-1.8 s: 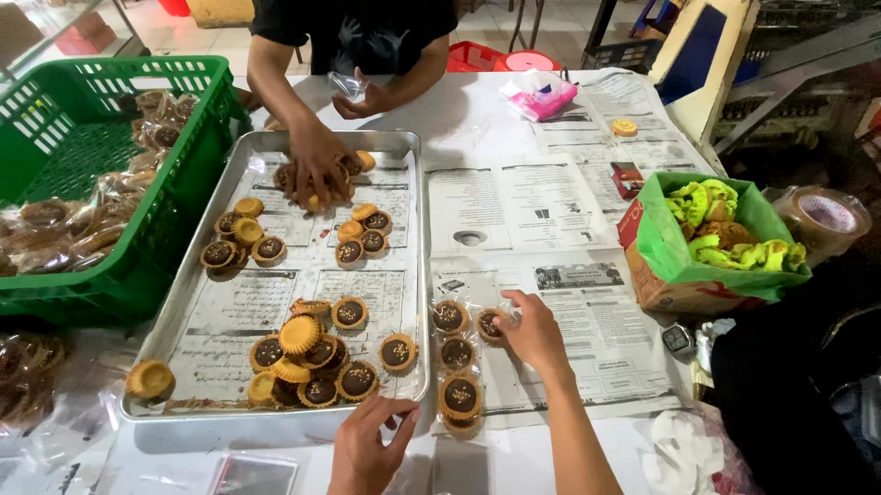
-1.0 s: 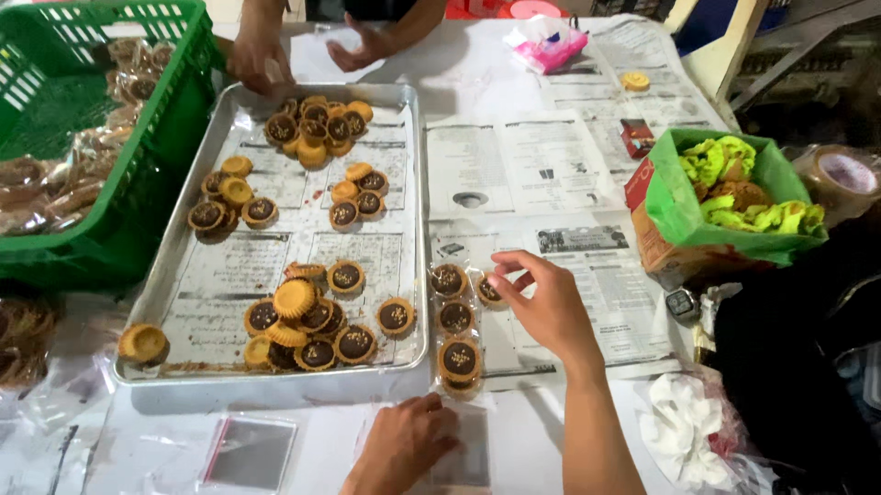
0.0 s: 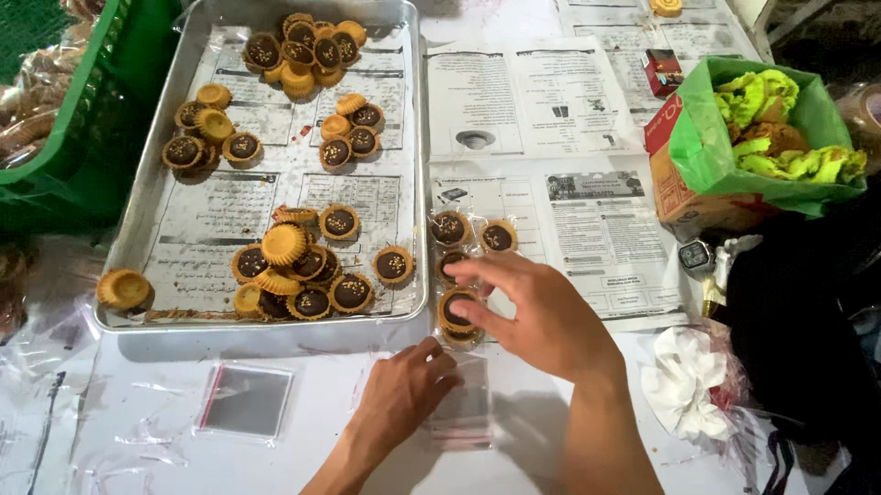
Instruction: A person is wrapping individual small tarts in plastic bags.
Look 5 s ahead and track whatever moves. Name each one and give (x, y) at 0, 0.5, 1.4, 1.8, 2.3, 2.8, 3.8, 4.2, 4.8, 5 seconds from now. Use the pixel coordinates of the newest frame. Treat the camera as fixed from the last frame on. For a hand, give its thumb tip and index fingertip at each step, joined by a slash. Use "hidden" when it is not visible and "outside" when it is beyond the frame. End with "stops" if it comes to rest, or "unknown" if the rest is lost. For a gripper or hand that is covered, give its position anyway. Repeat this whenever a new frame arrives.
small clear plastic bag: (461, 401) (451, 402) (377, 389) (394, 402) (391, 379) (401, 364) (394, 369) (400, 377) (377, 324) (374, 323)
left hand: (457, 378)/(447, 374) (447, 390)/(444, 388) (393, 339)/(372, 347) (399, 352)/(379, 351) (384, 326)/(366, 343) (392, 339)/(387, 339) (373, 350)/(382, 345) (381, 368)/(375, 365) (393, 332)/(386, 334) (389, 331)/(379, 338)
right hand: (456, 309)/(448, 275) (464, 374)/(439, 321) (456, 421)/(445, 381) (438, 443)/(437, 407) (420, 353)/(420, 345) (398, 336)/(424, 336) (405, 342)/(405, 340) (391, 343)/(395, 347) (376, 344)/(368, 321) (379, 347)/(373, 311)

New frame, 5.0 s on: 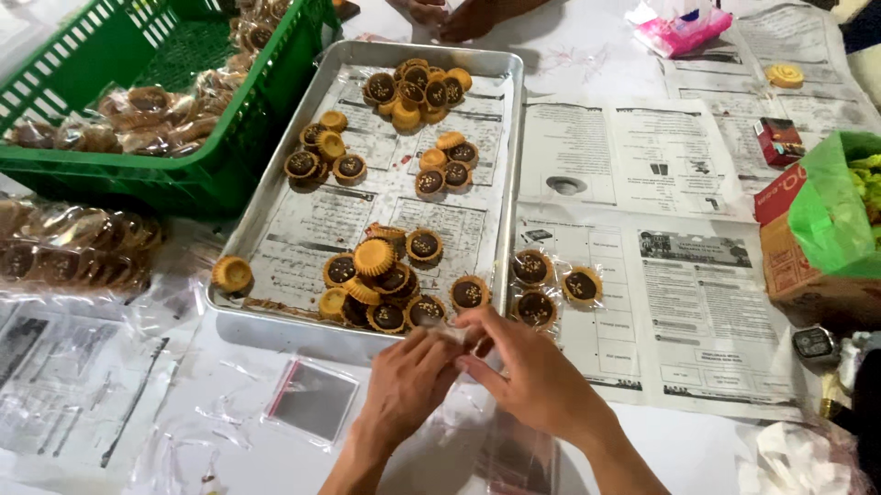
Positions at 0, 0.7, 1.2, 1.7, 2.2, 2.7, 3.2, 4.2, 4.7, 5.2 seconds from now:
small chocolate tart: (469, 294) (469, 294) (469, 294) (469, 294) (469, 294) (469, 294) (466, 286) (441, 334) (435, 346) (431, 351)
small clear plastic bag: (454, 342) (472, 362) (431, 329) (399, 303) (407, 314) (406, 308) (414, 312) (422, 335) (417, 334) (411, 346)
left hand: (465, 355)/(454, 359) (463, 363)/(468, 372) (453, 353)/(446, 354) (419, 330)/(387, 311) (415, 324)/(397, 310) (395, 313)/(390, 310) (401, 320)/(402, 313) (414, 342)/(417, 331) (425, 342)/(415, 296) (423, 357)/(417, 305)
right hand: (457, 367)/(455, 330) (490, 362)/(479, 364) (456, 323)/(434, 332) (421, 314)/(395, 319) (428, 327)/(398, 318) (466, 278)/(462, 263) (454, 308)/(446, 263) (458, 359)/(439, 318) (453, 369)/(439, 334) (455, 361)/(435, 329)

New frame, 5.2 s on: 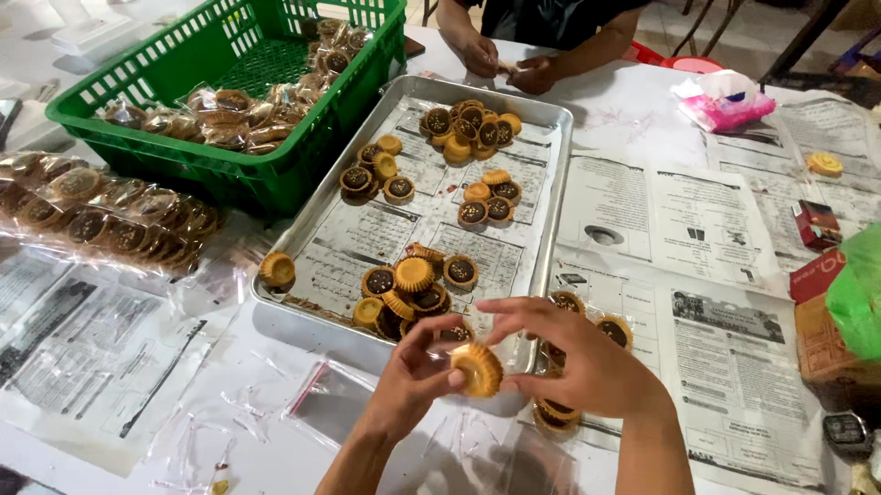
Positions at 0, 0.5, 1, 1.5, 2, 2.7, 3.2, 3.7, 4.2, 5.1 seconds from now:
small chocolate tart: (475, 370) (449, 348) (451, 350) (482, 386) (499, 410) (493, 404) (477, 386) (469, 389) (461, 391) (409, 347)
small clear plastic bag: (456, 362) (447, 343) (452, 344) (482, 379) (500, 401) (496, 398) (481, 384) (491, 383) (464, 386) (408, 343)
left hand: (464, 376)/(461, 324) (449, 351)/(439, 305) (440, 344)/(443, 327) (466, 359)/(469, 358) (478, 387)/(480, 383) (476, 392)/(476, 387) (473, 378)/(475, 373) (478, 377)/(479, 379) (444, 356)/(446, 359) (384, 308)/(385, 306)
right hand: (502, 382)/(487, 348) (476, 380)/(461, 338) (478, 357)/(485, 357) (499, 382)/(506, 377) (530, 390)/(531, 389) (543, 377)/(538, 356) (479, 379)/(481, 368) (488, 372)/(495, 378) (526, 363)/(535, 367) (475, 399)/(470, 400)

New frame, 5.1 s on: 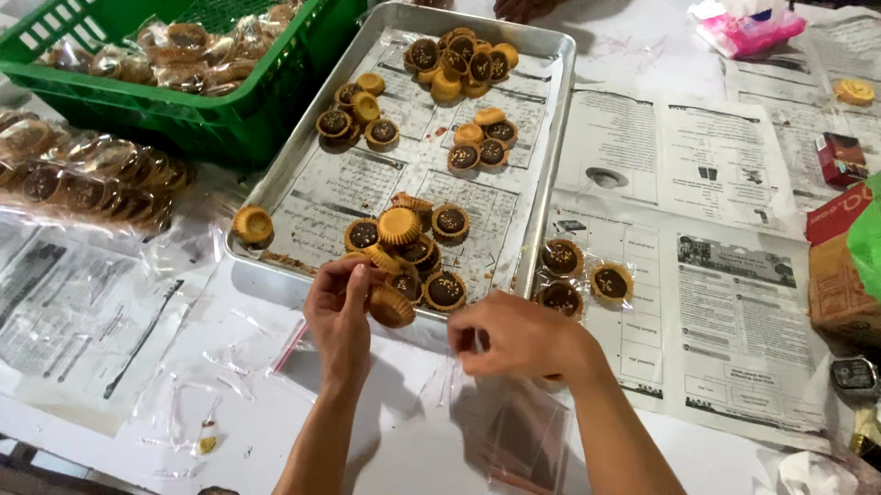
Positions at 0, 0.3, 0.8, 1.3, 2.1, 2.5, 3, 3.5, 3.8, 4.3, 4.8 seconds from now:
small chocolate tart: (390, 304) (396, 308) (398, 308) (431, 321) (447, 337) (448, 343) (442, 334) (449, 332) (461, 341) (480, 370) (540, 333)
small clear plastic bag: (390, 300) (397, 306) (399, 305) (432, 317) (447, 333) (448, 338) (442, 331) (449, 331) (461, 337) (480, 360) (539, 332)
left hand: (361, 264)/(364, 262) (371, 266)/(375, 265) (373, 267)/(377, 264) (412, 287)/(411, 282) (420, 302)/(424, 290) (416, 309)/(420, 304) (411, 310)/(422, 311) (443, 321)/(432, 312) (441, 328)/(441, 313) (473, 360)/(474, 352) (494, 356)/(495, 335)
right hand: (459, 355)/(455, 357) (464, 327)/(465, 326) (493, 337)/(486, 328) (438, 313)/(451, 304) (465, 308)/(461, 293) (473, 309)/(465, 301) (476, 309)/(460, 307) (451, 321)/(455, 315) (476, 326)/(467, 320) (514, 294)/(471, 305) (540, 310)/(534, 311)

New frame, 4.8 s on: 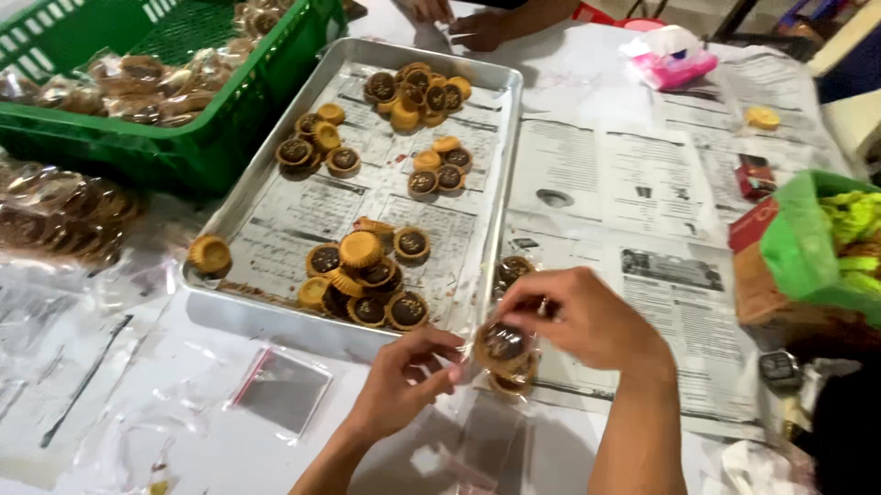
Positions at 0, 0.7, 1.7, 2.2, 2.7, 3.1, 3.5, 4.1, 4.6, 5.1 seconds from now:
small chocolate tart: (502, 344) (567, 288) (571, 295) stops
small clear plastic bag: (501, 342) (567, 288) (571, 295) stops
small clear plastic bag: hidden hidden (498, 453) (498, 451) (457, 397) (459, 415) (467, 410) (451, 412) (446, 404) (433, 369)
left hand: (461, 370)/(461, 349) (425, 340)/(428, 341) (495, 443)/(487, 439) (500, 435)/(496, 429) (437, 356)/(461, 371) (457, 362)/(458, 376) (464, 370)/(465, 373) (448, 363)/(448, 373) (454, 374)/(444, 379) (445, 374)/(436, 374)
right hand: (500, 321)/(495, 322) (569, 266)/(559, 274) (543, 269)/(543, 246) (545, 278)/(544, 252) (477, 374)/(493, 383) (473, 381)/(494, 381) (477, 371)/(494, 385) (470, 369)/(502, 396) (461, 362)/(496, 392) (455, 375)/(440, 368)

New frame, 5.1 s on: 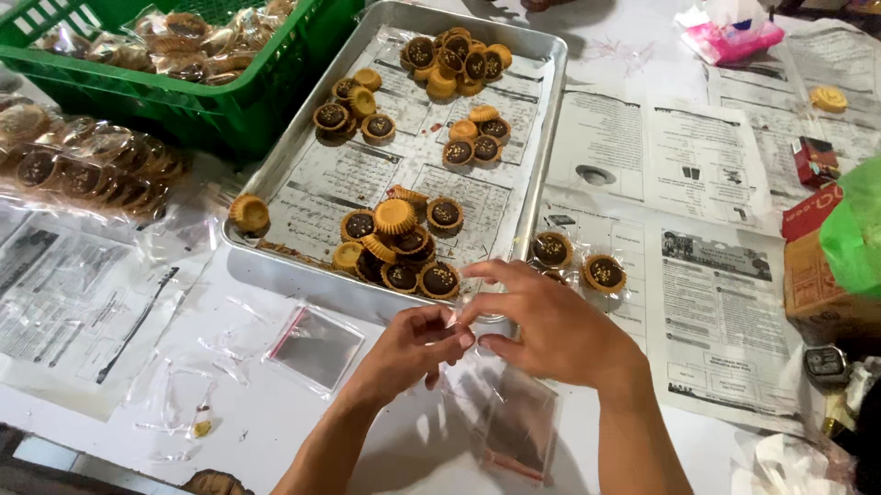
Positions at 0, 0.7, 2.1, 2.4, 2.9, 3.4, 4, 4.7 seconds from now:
small chocolate tart: (439, 281) (439, 281) (441, 286) (440, 281) (498, 292) (484, 326) stops
small clear plastic bag: (463, 336) (430, 302) (405, 277) (411, 277) (438, 316) (442, 325) (447, 335) (462, 350)
left hand: (473, 342)/(463, 341) (449, 305)/(432, 284) (392, 280)/(393, 271) (396, 284)/(396, 274) (434, 308)/(428, 298) (435, 313)/(432, 309) (444, 322)/(439, 335) (451, 332)/(448, 341)
right hand: (485, 342)/(470, 333) (433, 309)/(443, 303) (473, 304)/(424, 273) (443, 308)/(421, 262) (504, 322)/(497, 268) (495, 360)/(476, 300) (501, 346)/(479, 299) (503, 349)/(476, 305)

